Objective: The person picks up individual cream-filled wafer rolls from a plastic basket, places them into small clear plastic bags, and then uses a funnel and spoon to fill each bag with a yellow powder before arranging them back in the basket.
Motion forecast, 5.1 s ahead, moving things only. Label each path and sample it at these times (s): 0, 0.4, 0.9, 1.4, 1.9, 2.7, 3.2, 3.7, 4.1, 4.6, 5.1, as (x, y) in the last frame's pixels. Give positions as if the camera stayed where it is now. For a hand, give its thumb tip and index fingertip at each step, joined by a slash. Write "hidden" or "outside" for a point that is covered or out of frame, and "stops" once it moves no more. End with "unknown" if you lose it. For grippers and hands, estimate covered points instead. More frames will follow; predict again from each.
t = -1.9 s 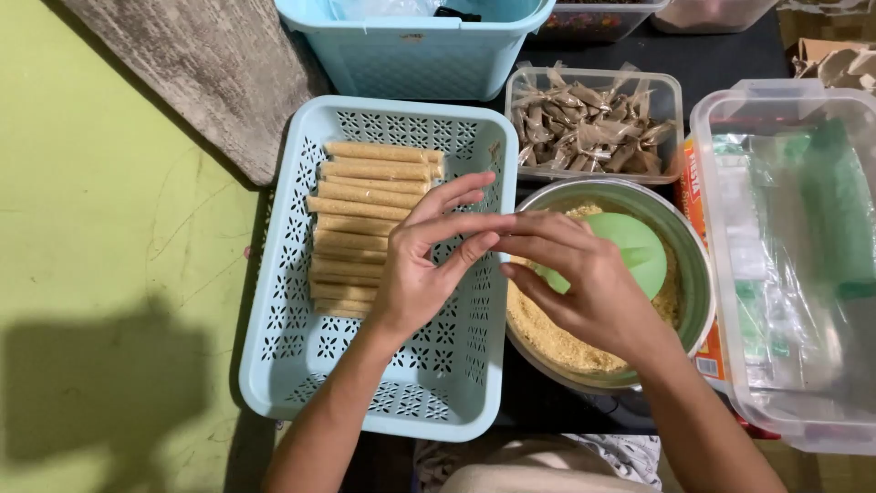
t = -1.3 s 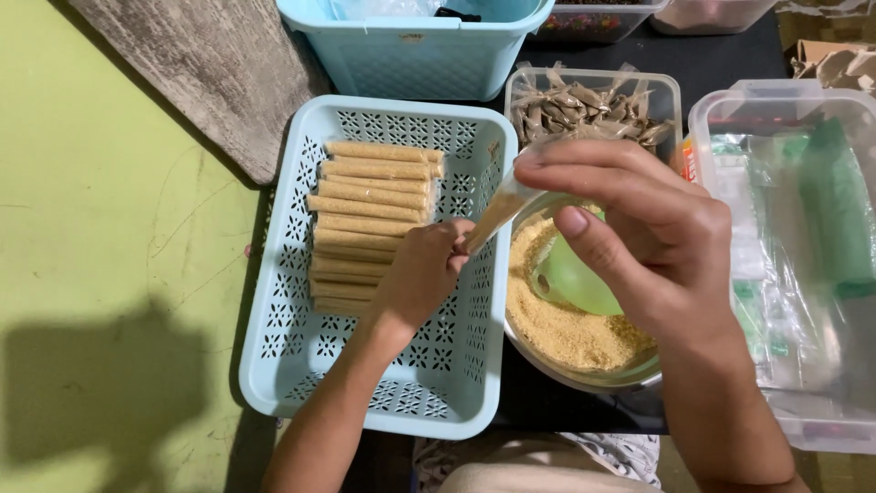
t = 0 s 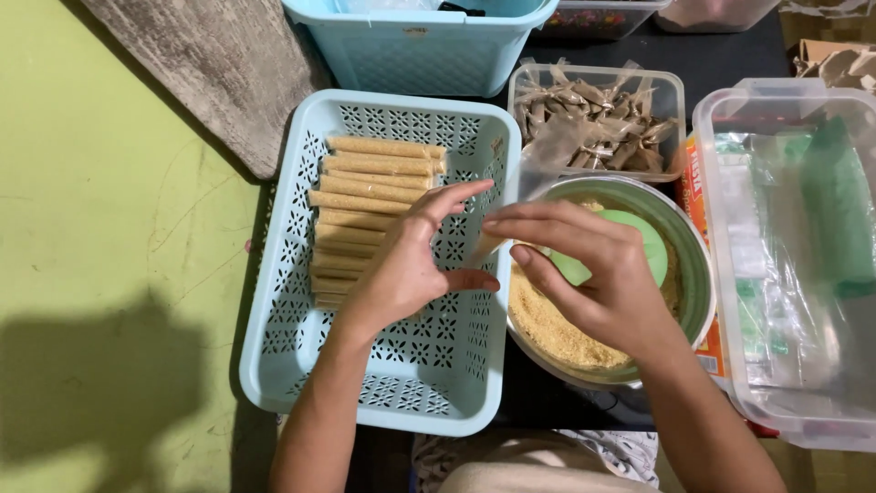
clear plastic tube filled with yellow powder: (485, 246) (480, 251) (466, 259) (481, 241) (466, 255) (474, 257) (493, 219) (483, 206) (474, 206) (453, 201) (436, 188)
left hand: (499, 288)/(490, 183) (502, 293)/(493, 187) (491, 286)/(487, 194) (493, 287)/(484, 197) (498, 290)/(487, 197) (490, 286)/(489, 201) (481, 245)/(492, 215) (489, 221)/(484, 198) (478, 216)/(471, 187) (450, 203)/(431, 175) (433, 187)/(396, 169)
right hand: (511, 253)/(486, 230) (505, 261)/(481, 231) (484, 276)/(461, 246) (506, 249)/(497, 200) (487, 281)/(464, 242) (491, 282)/(466, 254) (565, 209)/(547, 162) (506, 234)/(486, 192) (486, 240)/(477, 195) (485, 257)/(484, 236) (482, 239)/(476, 217)

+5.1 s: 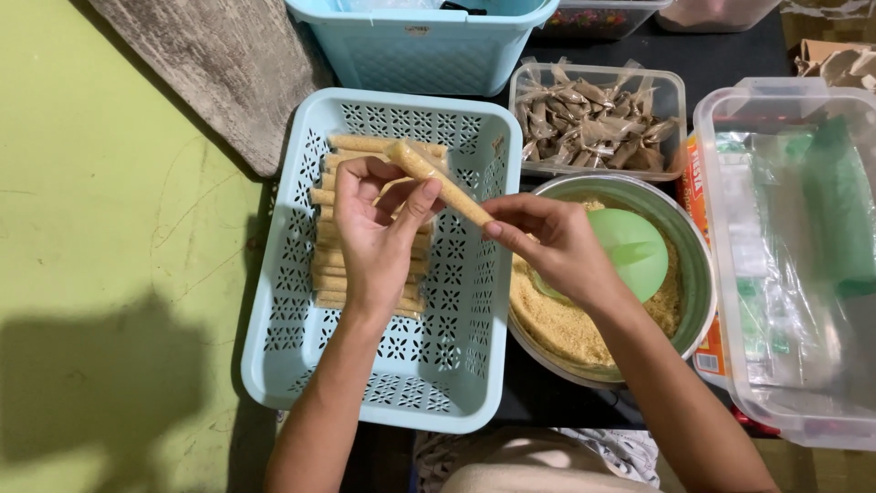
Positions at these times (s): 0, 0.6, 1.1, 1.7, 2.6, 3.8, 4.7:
clear plastic tube filled with yellow powder: (441, 185) (386, 163) (373, 165) (382, 167) stops
left hand: (438, 184)/(401, 166) (305, 165)/(276, 150) (323, 168)/(305, 146) (484, 216)/(468, 239) (526, 253)/(531, 239) (523, 259)/(531, 243) (500, 226)/(518, 222)
right hand: (486, 236)/(480, 214) (440, 164)/(439, 159) (410, 164)/(406, 157) (495, 214)/(501, 215) (793, 249)/(811, 225) (844, 228)/(809, 213) (544, 288)/(505, 257)

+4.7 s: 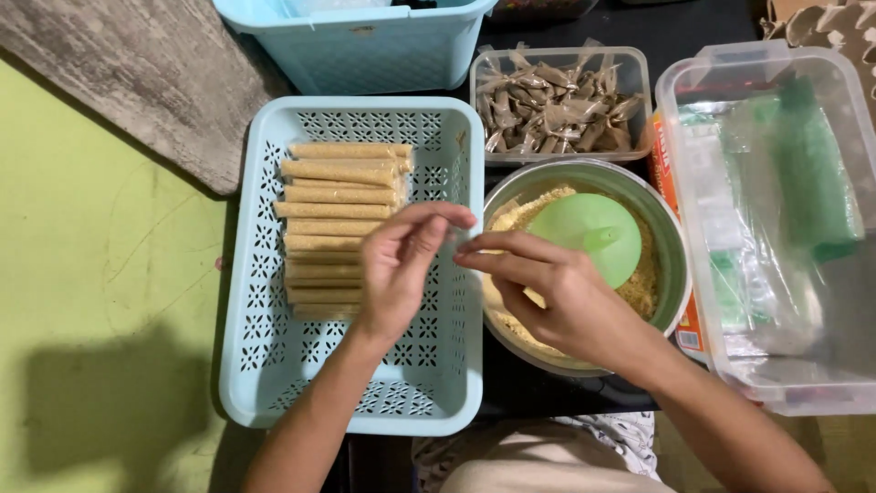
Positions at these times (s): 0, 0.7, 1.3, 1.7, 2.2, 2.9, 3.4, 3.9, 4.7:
narrow clear plastic bag: (457, 241) (452, 234) (498, 239) (497, 243) (504, 245) (507, 247) stops
green plastic funnel: (587, 241) (587, 241) (587, 241) (587, 241) (587, 241) (607, 231) (641, 209) (647, 188) (642, 156)
left hand: (446, 226)/(464, 220) (444, 229)/(438, 200) (486, 250)/(492, 228) (500, 259)/(496, 229) (494, 255)/(488, 240) (499, 259)/(493, 240) (499, 263)/(494, 244) (500, 272)/(499, 243) (505, 273)/(502, 243)
right hand: (500, 284)/(455, 256) (463, 288)/(468, 241) (509, 245)/(510, 226) (514, 238)/(513, 233) (651, 241)/(655, 185) (612, 246)/(612, 222) (612, 248)/(553, 216) (576, 244)/(534, 225) (556, 219)/(524, 219)

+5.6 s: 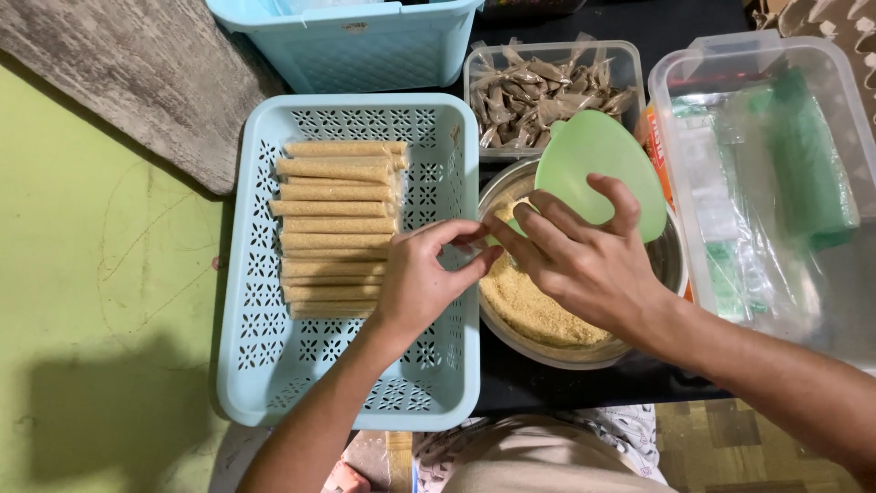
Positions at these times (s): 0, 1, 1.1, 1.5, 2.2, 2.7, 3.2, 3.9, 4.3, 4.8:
narrow clear plastic bag: (485, 240) (457, 233) (455, 230) (464, 241) (465, 236) (419, 257) hidden hidden hidden hidden
green plastic funnel: (600, 178) (564, 186) (563, 181) (564, 187) (576, 174) (498, 221) (492, 226) stops
metal measuring spoon: (560, 252) (560, 252) (560, 252) (560, 252) (560, 252) (560, 252) (582, 250) (571, 235) (569, 256) (567, 269)
left hand: (493, 260)/(488, 229) (479, 236)/(474, 220) (477, 233)/(468, 216) (491, 245)/(491, 242) (474, 252)/(477, 221) (428, 272)/(427, 247) (430, 265)/(425, 243) (434, 266)/(428, 253) stops
right hand: (521, 225)/(488, 210) (562, 206)/(617, 125) (572, 217)/(645, 122) (571, 248)/(589, 234) (589, 239)/(626, 245) (502, 299)/(497, 271) (604, 249)/(595, 239) (635, 214)/(615, 205) (609, 256)/(582, 263) (593, 273)/(567, 274)

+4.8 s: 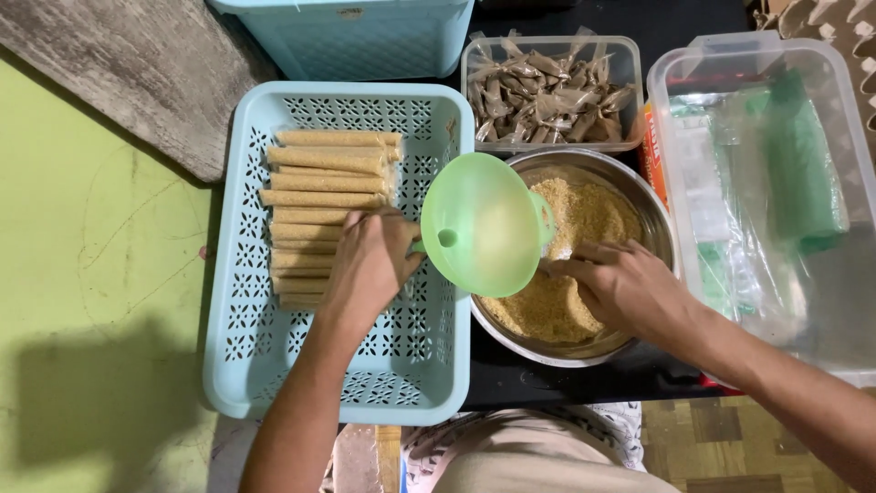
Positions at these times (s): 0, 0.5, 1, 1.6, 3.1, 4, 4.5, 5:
metal measuring spoon: (556, 267) (610, 248) (528, 211) (594, 186) (585, 219) (590, 164) (585, 228) (556, 275)
right hand: (582, 271)/(557, 272) (640, 253)/(612, 245) (568, 217)/(544, 202) (625, 183)/(587, 180) (616, 225)/(588, 210) (613, 183)/(611, 158) (630, 220)/(601, 228) (568, 283)/(553, 277)

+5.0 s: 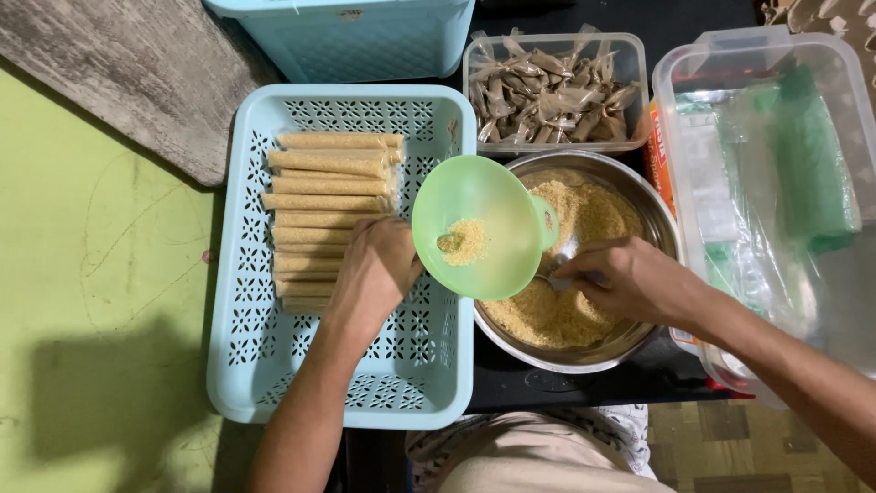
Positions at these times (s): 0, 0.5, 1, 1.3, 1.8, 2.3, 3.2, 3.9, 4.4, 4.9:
green plastic funnel: (476, 227) (475, 227) (476, 226) (476, 226) (474, 225) (474, 224) (467, 172) (413, 220) (468, 171) (449, 185)
metal measuring spoon: (561, 279) (616, 230) (596, 220) (505, 211) (595, 179) (576, 251) stops
left hand: (417, 266)/(422, 268) (419, 266)/(418, 255) (423, 267)/(420, 256) (427, 259)/(425, 260) (420, 256)/(424, 265) (424, 259)/(426, 262) (433, 238)/(446, 221) (441, 219)/(453, 184) (440, 229)/(457, 186) (442, 234)/(454, 201)
right hand: (574, 285)/(558, 280) (653, 237)/(624, 221) (637, 224)/(609, 213) (542, 204)/(525, 198) (630, 190)/(620, 160) (559, 268)/(573, 179) (604, 220)/(613, 140) (544, 222)/(689, 89) (481, 273)/(486, 200) (486, 259)/(496, 214)

